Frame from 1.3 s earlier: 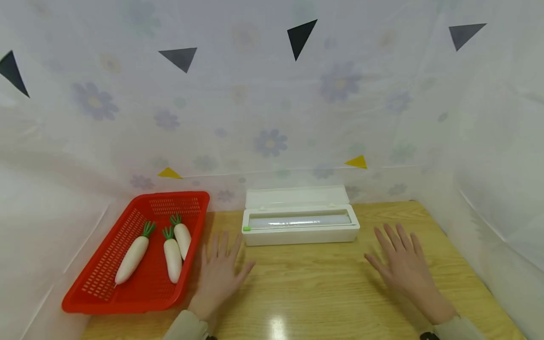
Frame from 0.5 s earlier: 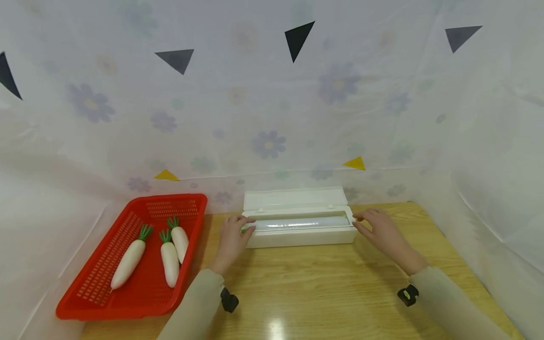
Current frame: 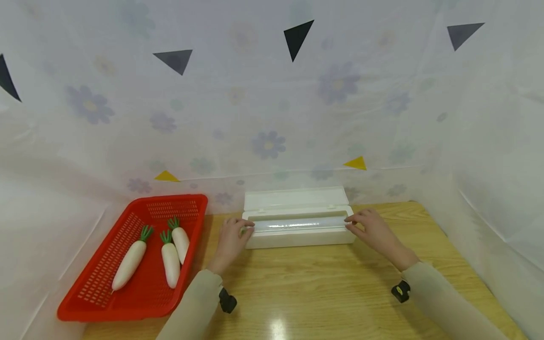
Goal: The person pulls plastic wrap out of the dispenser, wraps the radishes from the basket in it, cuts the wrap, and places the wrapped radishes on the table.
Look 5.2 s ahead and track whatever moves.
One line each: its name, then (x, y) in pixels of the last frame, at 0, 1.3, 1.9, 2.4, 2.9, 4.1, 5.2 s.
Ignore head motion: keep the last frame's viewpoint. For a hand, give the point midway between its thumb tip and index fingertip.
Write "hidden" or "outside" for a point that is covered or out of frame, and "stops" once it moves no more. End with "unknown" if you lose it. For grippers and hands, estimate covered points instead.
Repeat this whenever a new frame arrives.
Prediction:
clear plastic wrap: (300, 225) (300, 226) (299, 225) (300, 225) (300, 224) (299, 218) (299, 208)
left hand: (256, 228) (260, 230) (259, 226) (259, 227) (259, 225) (254, 212) (247, 194)
right hand: (349, 225) (347, 223) (345, 223) (346, 221) (346, 221) (349, 208) (357, 187)

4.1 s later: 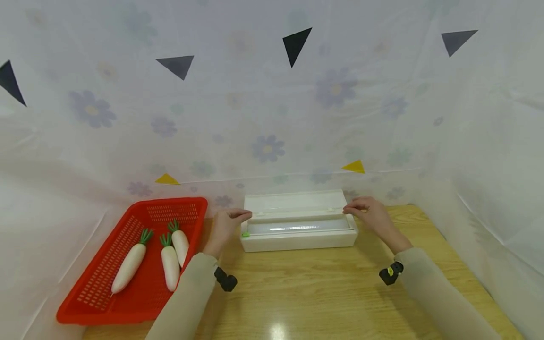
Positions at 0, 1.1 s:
left hand: (254, 214) (247, 197)
right hand: (348, 211) (355, 190)

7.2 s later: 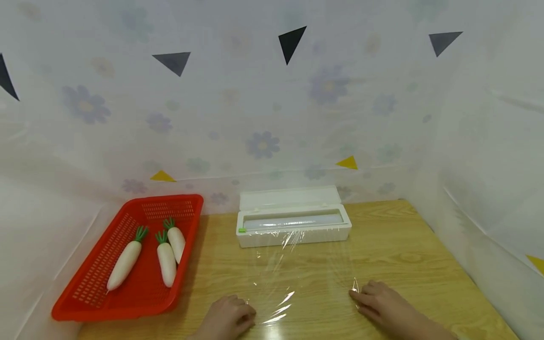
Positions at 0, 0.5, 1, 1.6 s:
left hand: (257, 320) (256, 322) (256, 307) (212, 236)

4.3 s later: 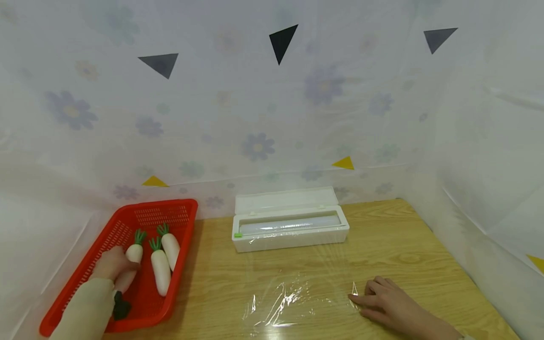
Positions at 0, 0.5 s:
large white radish with green top: (128, 265) (130, 248)
left hand: (135, 262) (135, 248)

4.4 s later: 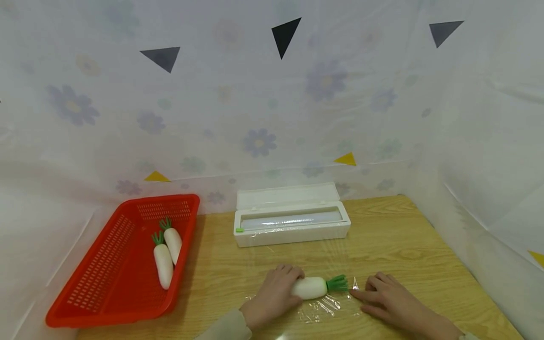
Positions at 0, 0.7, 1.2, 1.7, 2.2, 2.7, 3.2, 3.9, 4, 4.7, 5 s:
left hand: (305, 290) (302, 284) (303, 289) (298, 281) (298, 286) (296, 283) (295, 281) (278, 303) (272, 315) (271, 320) (269, 313)
right hand: (357, 301) (357, 300) (357, 300) (357, 300) (357, 299) (357, 301) (356, 297) (361, 315) (360, 320) (356, 305) (357, 291)

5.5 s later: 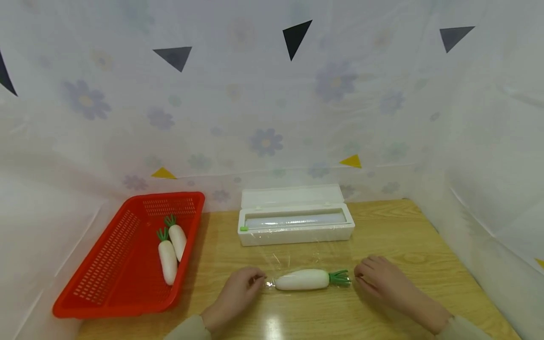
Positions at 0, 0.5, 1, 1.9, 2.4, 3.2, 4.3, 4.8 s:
large white radish with green top: (306, 280) (306, 280) (306, 280) (308, 281) (308, 284) (312, 280) (304, 272) (304, 264)
left hand: (268, 280) (264, 279) (265, 270) (302, 277) (303, 278) (309, 282) (302, 272) (300, 263)
right hand: (359, 280) (353, 273) (353, 257) (322, 279) (322, 279) (322, 274) (317, 273) (317, 263)

